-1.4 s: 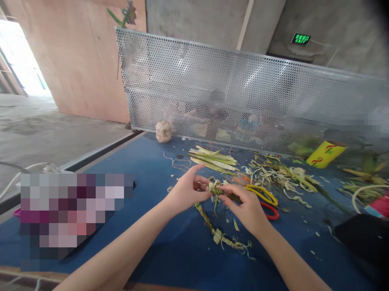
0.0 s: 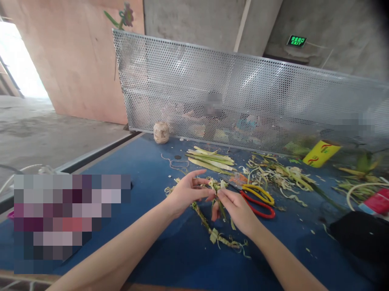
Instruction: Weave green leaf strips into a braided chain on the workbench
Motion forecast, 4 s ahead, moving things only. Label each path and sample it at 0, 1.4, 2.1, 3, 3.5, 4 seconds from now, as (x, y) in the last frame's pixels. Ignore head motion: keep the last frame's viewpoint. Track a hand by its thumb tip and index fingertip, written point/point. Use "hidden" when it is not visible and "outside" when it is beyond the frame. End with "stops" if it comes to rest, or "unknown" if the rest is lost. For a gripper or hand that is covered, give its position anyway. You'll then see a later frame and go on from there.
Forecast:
left hand: (217, 192)/(207, 172) (213, 194)/(203, 165) (211, 199)/(212, 168) (214, 197)/(210, 168) (212, 200)/(213, 168) (211, 200)/(212, 166)
right hand: (217, 191)/(207, 201) (219, 190)/(216, 190) (221, 195)/(224, 200) (223, 190)/(222, 190) (221, 193)/(218, 194) (220, 192)/(218, 198)

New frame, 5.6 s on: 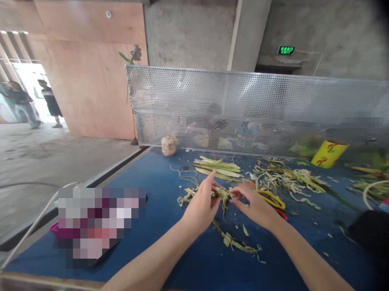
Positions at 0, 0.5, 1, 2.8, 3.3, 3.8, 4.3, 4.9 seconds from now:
braided leaf chain: (220, 213) (217, 216) (211, 211) (213, 210) (210, 208) (211, 211) (217, 221) (217, 221)
long green husk leaf: hidden hidden hidden (220, 168) (216, 168) (221, 156) (201, 172) (208, 221)
left hand: (218, 197)/(216, 171) (221, 193)/(207, 168) (189, 191)/(195, 179) (200, 204)/(204, 188) (201, 204)/(203, 192) (199, 202)/(202, 194) (185, 181)/(187, 170) (208, 188)/(203, 179)
right hand: (232, 200)/(230, 196) (228, 200)/(230, 205) (237, 202)/(247, 207) (229, 167)/(227, 169) (224, 171)/(227, 169) (230, 160)/(230, 160) (218, 168)/(212, 167) (214, 196)/(208, 201)

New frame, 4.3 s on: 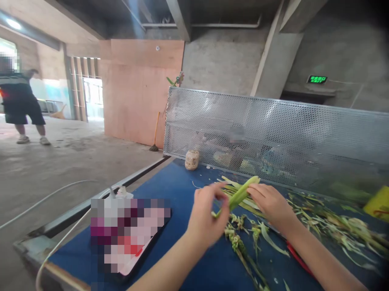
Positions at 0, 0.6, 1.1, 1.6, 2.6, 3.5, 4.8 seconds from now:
long green husk leaf: (238, 196) (249, 259) (259, 258) (259, 263) (256, 256) (272, 243) (281, 242)
left hand: (226, 204)/(228, 192) (247, 218)/(238, 204) (236, 218)/(256, 197) (254, 241)/(248, 198) (251, 221)/(240, 199) (260, 217)/(248, 201) (262, 223)/(255, 202)
right hand: (253, 195)/(245, 192) (257, 229)/(247, 232) (263, 236)/(253, 240) (266, 235)/(256, 238) (268, 232)/(262, 235) (273, 219)/(268, 219) (290, 228)/(288, 231)

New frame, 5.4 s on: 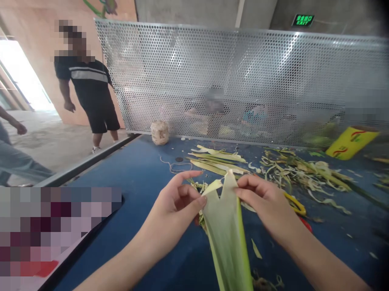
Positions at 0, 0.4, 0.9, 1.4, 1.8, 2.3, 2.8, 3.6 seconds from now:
long green husk leaf: (226, 234) (212, 214) (208, 182) (166, 221) (188, 234) (201, 236) (204, 246) (202, 248)
green leaf strip: hidden hidden (289, 169) (308, 180) (264, 230) (249, 200) stops
left hand: (209, 195)/(203, 176) (196, 183)/(186, 170) (170, 170)/(161, 160) (161, 167)/(149, 157) (188, 182)/(178, 170) (200, 198)/(191, 176) (202, 205)/(193, 179) (201, 202)/(192, 172)
right hand: (232, 191)/(235, 197) (245, 175)/(247, 177) (313, 165)/(319, 169) (319, 162)/(328, 173) (247, 175)/(247, 175) (201, 196)/(202, 207) (209, 206)/(221, 214) (205, 202)/(210, 218)

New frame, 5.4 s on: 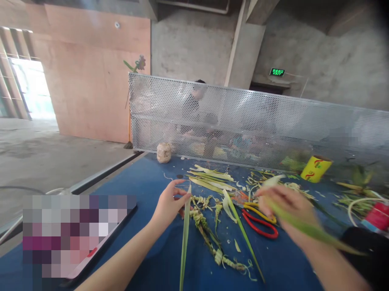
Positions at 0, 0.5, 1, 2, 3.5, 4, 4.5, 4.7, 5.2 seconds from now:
long green husk leaf: (185, 234) (182, 243) (183, 242) (183, 244) (183, 252) (183, 252) (183, 252) (183, 251) (176, 247)
green leaf strip: (242, 230) (242, 230) (242, 229) (209, 228) (217, 236) (216, 238) (215, 237) (214, 236) (210, 205)
left hand: (193, 193)/(186, 183) (188, 199)/(183, 188) (190, 200)/(186, 188) (203, 193)/(196, 187) (207, 203)/(199, 189) (204, 207)/(195, 187) (208, 203)/(194, 184) (208, 203)/(195, 183) (200, 199)/(190, 184)
right hand: (268, 190)/(256, 196) (199, 197)/(200, 198) (228, 200)/(228, 201) (200, 200)/(203, 202) (206, 203)/(216, 210) (208, 207)/(213, 216) (209, 202)/(219, 213) (209, 202)/(218, 214) (253, 179)/(245, 184)

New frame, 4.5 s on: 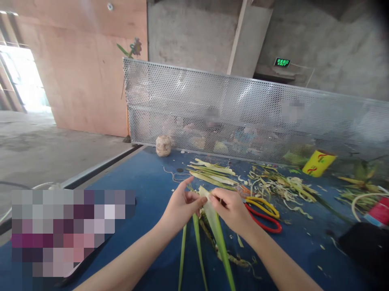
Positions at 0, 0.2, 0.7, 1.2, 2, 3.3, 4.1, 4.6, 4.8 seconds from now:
long green husk leaf: (183, 249) (183, 248) (176, 243) (177, 238) (175, 244) (177, 243) (202, 247) (219, 243) (220, 243)
green leaf strip: (219, 236) (217, 235) (212, 200) (204, 226) (197, 240) (220, 241) (218, 240) (218, 243) (219, 245)
left hand: (210, 198)/(195, 178) (210, 198)/(195, 177) (201, 194)/(190, 178) (195, 192)/(186, 177) (200, 196)/(191, 183) (194, 223)/(192, 183) (212, 215)/(206, 187) (209, 202)/(196, 177) (206, 198)/(194, 176)
right hand: (211, 197)/(221, 208) (211, 197)/(220, 210) (260, 173)/(251, 179) outside (198, 197)/(205, 204) (215, 190)/(220, 201) (217, 186)/(219, 195) (215, 190)/(219, 200) (211, 194)/(216, 203)

